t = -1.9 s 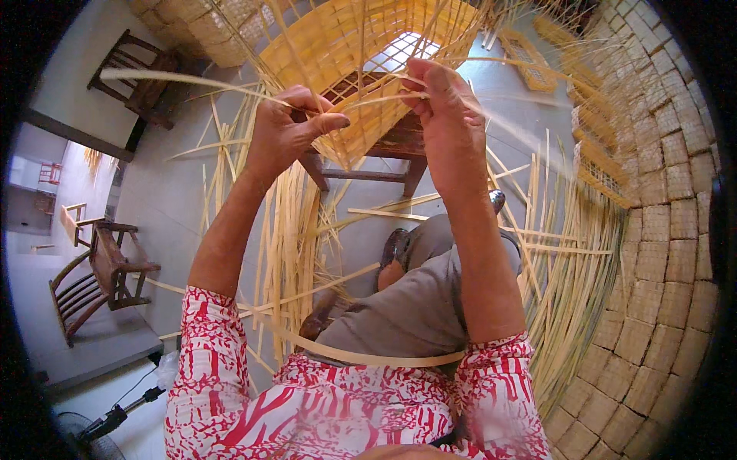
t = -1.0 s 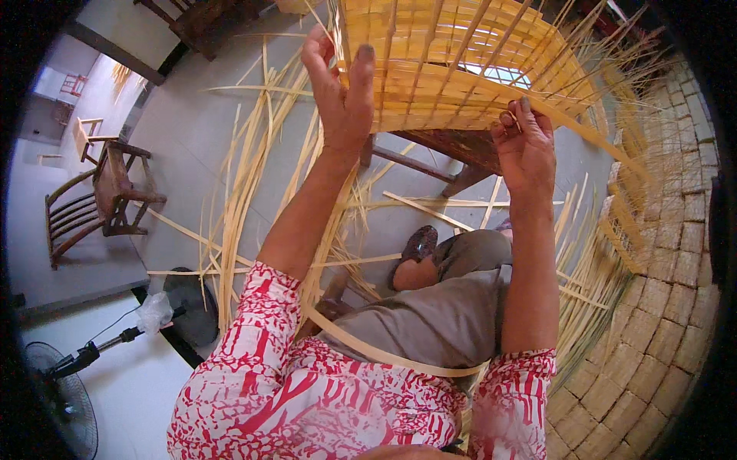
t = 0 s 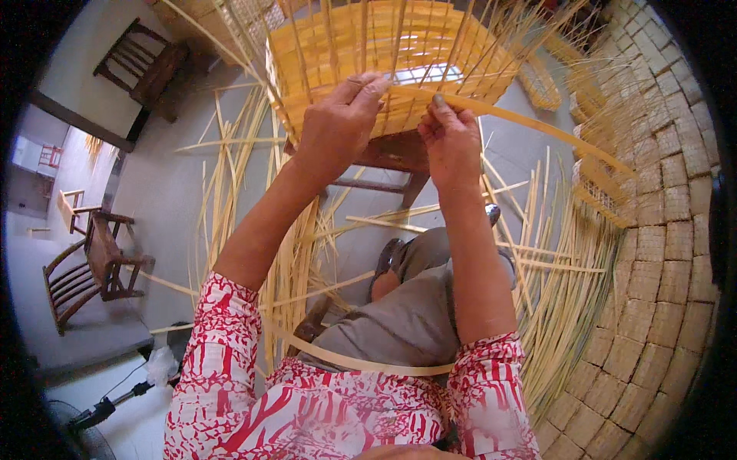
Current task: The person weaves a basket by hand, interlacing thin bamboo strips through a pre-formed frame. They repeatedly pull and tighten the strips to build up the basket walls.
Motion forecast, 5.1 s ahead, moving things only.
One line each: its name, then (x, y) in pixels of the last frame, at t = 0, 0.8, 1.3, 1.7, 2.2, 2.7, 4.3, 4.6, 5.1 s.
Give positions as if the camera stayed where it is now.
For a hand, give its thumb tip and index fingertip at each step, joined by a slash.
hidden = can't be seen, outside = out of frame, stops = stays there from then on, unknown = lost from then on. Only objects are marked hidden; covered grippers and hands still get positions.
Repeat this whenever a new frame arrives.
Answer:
partly woven yellow bamboo basket: (386, 67) (391, 60) (392, 63) (392, 73) (378, 75) (368, 77) (369, 73) (372, 69) (379, 70)
thin yellow bamboo strip: (495, 112) (459, 199) (554, 103) (506, 84) (515, 129) (469, 214) (554, 211) (487, 232) (504, 212)
left hand: (380, 100)/(385, 86) (397, 103)/(393, 94) (394, 81)/(393, 76) (354, 90)/(360, 68) (394, 104)/(397, 94) (401, 109)/(397, 101) (444, 105)/(439, 98) (441, 101)/(438, 93) (437, 104)/(436, 99)
right hand: (443, 100)/(445, 101) (413, 92)/(412, 78) (440, 98)/(433, 90) (471, 127)/(470, 116) (498, 125)/(490, 117) (408, 103)/(414, 73) (510, 91)/(491, 79) (446, 97)/(446, 89) (525, 95)/(528, 86)

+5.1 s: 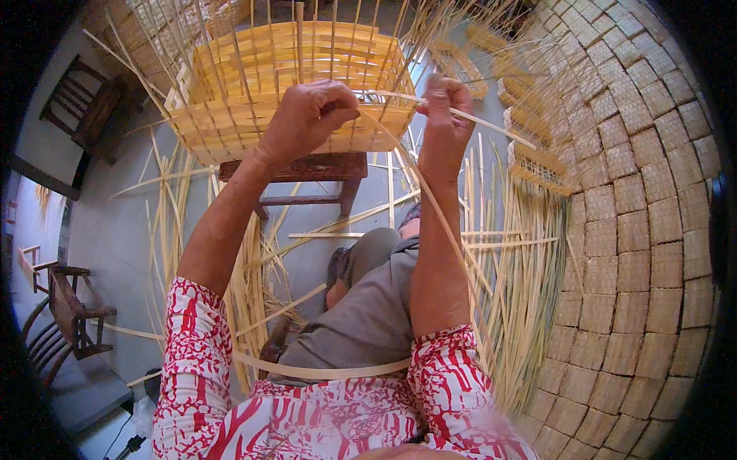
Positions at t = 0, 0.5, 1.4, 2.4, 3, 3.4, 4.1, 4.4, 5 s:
partly woven yellow bamboo basket: (294, 87) (289, 85) (289, 121) (302, 204) (286, 158) (260, 108) (253, 99) (255, 96) (266, 97)
thin yellow bamboo strip: (432, 201) (480, 118) (434, 188) (304, 191) (363, 118) (344, 102) (356, 213) (381, 199) (400, 172)
left hand: (352, 111)/(350, 107) (352, 91)/(357, 87) (300, 140)/(302, 122) (292, 209)/(288, 200) (273, 179)/(268, 168) (253, 161)/(249, 157) (263, 156)/(260, 151) (260, 152)/(253, 152) (260, 152)/(252, 152)
right hand: (436, 87)/(439, 77) (454, 92)/(452, 87) (342, 154)/(334, 143) (299, 192)/(335, 176) (289, 144)/(316, 138) (328, 120)/(319, 119) (306, 107)/(307, 114) (335, 93)/(332, 90) (398, 77)/(385, 48)

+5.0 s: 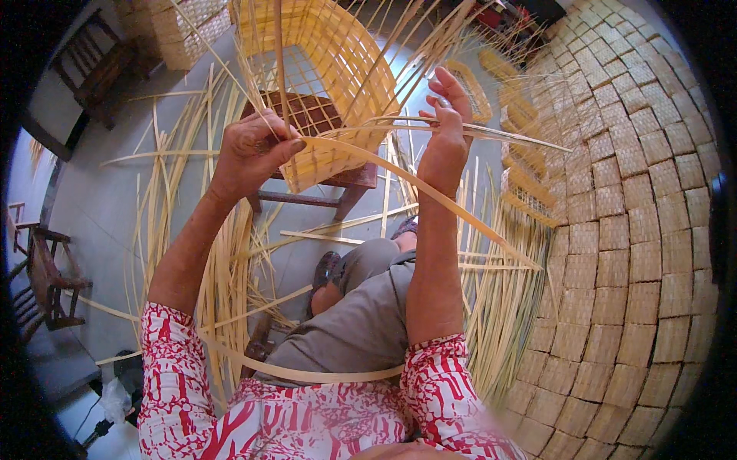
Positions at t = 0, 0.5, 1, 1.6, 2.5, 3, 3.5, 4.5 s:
partly woven yellow bamboo basket: (317, 92) (315, 85) (319, 90) (315, 106) (298, 99) (307, 96) (309, 97) (306, 147)
thin yellow bamboo strip: (426, 187) (433, 182) (426, 90) (396, 124) (354, 143) (353, 136) (334, 143) (313, 173)
left hand: (296, 144)/(287, 142) (295, 143)/(289, 140) (294, 126)/(295, 119) (255, 115)/(258, 113) (229, 143)/(230, 139) (342, 128)/(346, 115) (326, 124)/(324, 124) (296, 180)/(303, 173)
right hand: (444, 103)/(435, 73) (444, 93)/(443, 68) (479, 108)/(461, 102) (433, 113)/(436, 87) (376, 146)/(369, 140) (356, 150)/(350, 140) (346, 151)/(338, 146) (321, 172)/(345, 164)

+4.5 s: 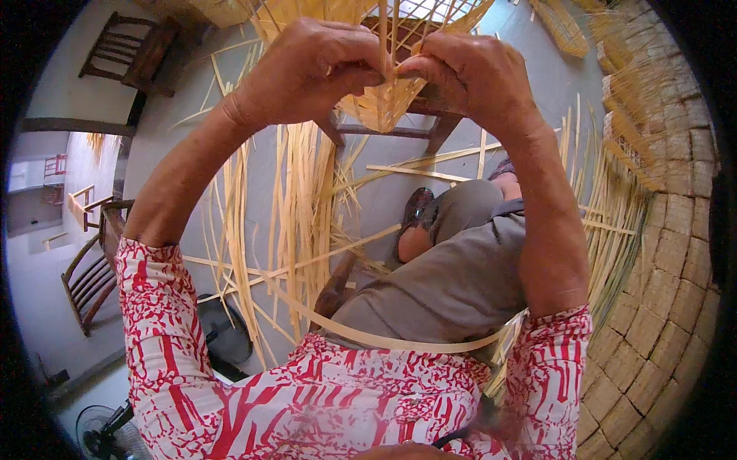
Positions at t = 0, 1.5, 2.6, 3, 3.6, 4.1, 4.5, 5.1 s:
partly woven yellow bamboo basket: (380, 40) outside outside outside outside outside outside (409, 14)
thin yellow bamboo strip: (394, 71) (366, 17) (425, 51) (400, 6) (417, 6) (429, 2) outside (415, 4)
left hand: (372, 79)/(380, 71) (312, 27)/(311, 24) (363, 31)/(360, 26) (359, 21)/(367, 12) (357, 16)/(372, 13) (355, 9)/(369, 7) (345, 7)/(358, 1) (335, 12)/(347, 7)
right hand: (404, 69)/(434, 63) (382, 81)/(382, 81) (415, 2)/(402, 4) (443, 9)/(436, 7) outside (504, 13)/outside outside (462, 3)/(463, 9)

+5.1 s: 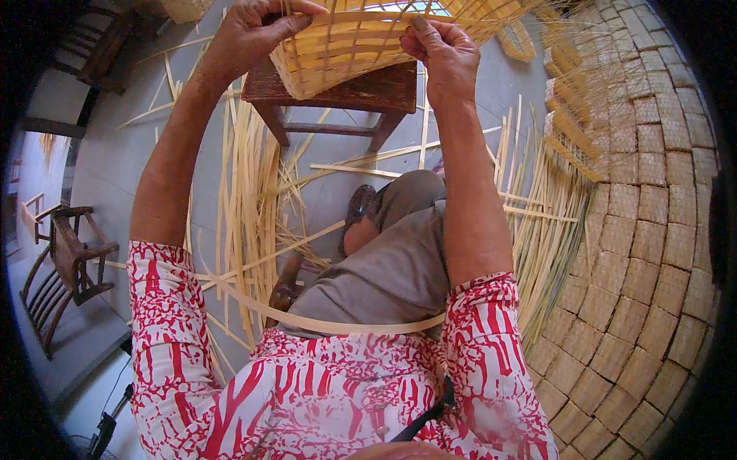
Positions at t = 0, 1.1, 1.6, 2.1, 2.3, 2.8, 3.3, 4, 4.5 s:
partly woven yellow bamboo basket: (368, 29) (356, 10) (327, 8) (293, 52) (277, 45) stops
thin yellow bamboo strip: (374, 16) (340, 24) (327, 30) hidden hidden hidden hidden hidden hidden
long pale bamboo strip: hidden hidden hidden hidden hidden hidden hidden (236, 175) (203, 174)
left hand: (299, 20)/(310, 15) (271, 12)/outside (251, 26)/(256, 9) (226, 221)/(224, 219) (241, 243)/(236, 237) (254, 229)/(249, 230) (238, 235)/(235, 238) (244, 237)/(240, 238) (212, 189)/(217, 196)
right hand: (418, 18)/(419, 22) (418, 17)/(418, 21) (400, 29)/(399, 34) (373, 58)/(369, 58) (341, 111)/(335, 106) (316, 213)/(296, 189) (329, 230)/(307, 204) (330, 272)/(308, 237) (342, 202)/(326, 180)

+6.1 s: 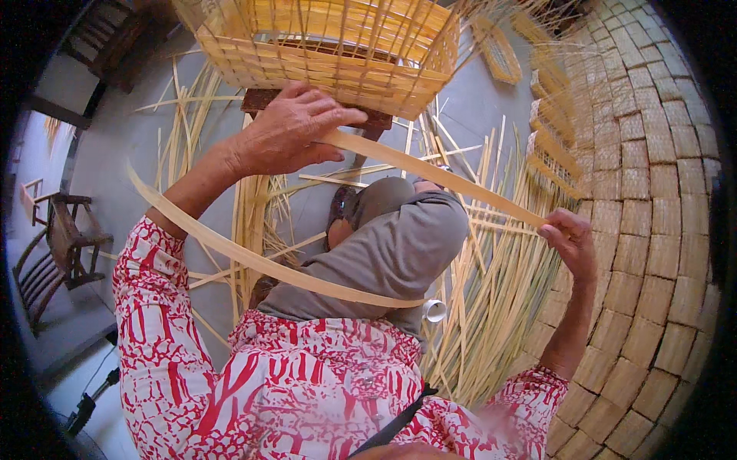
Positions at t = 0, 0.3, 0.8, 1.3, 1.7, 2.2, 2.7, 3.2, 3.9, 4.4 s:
partly woven yellow bamboo basket: (334, 52) (334, 52) (338, 48) (334, 70) (333, 51) (334, 62) (336, 65) (338, 78) (332, 51) (333, 64)
long pale bamboo strip: (443, 178) (435, 194) (465, 179) (447, 181) (419, 178) (355, 181) (351, 177) (350, 177) (347, 197) (345, 231)
left hand: (335, 153)/(356, 120) (337, 177)/(330, 160) (366, 32)/outside (341, 0)/outside (293, 102)/(307, 68) (306, 89)/(324, 58) (311, 97)/(330, 72) (307, 91)/(325, 69) (239, 91)/(240, 85) (196, 56)/(206, 46)
right hand: (543, 225)/(546, 232) (517, 232)/(515, 233) (486, 193)/(484, 191) (466, 192)/(465, 193) (452, 194)/(453, 191) (377, 187)/(374, 184) (368, 177)/(373, 176) (367, 177)/(371, 174) (365, 201)/(369, 200) (349, 243)/(351, 235)

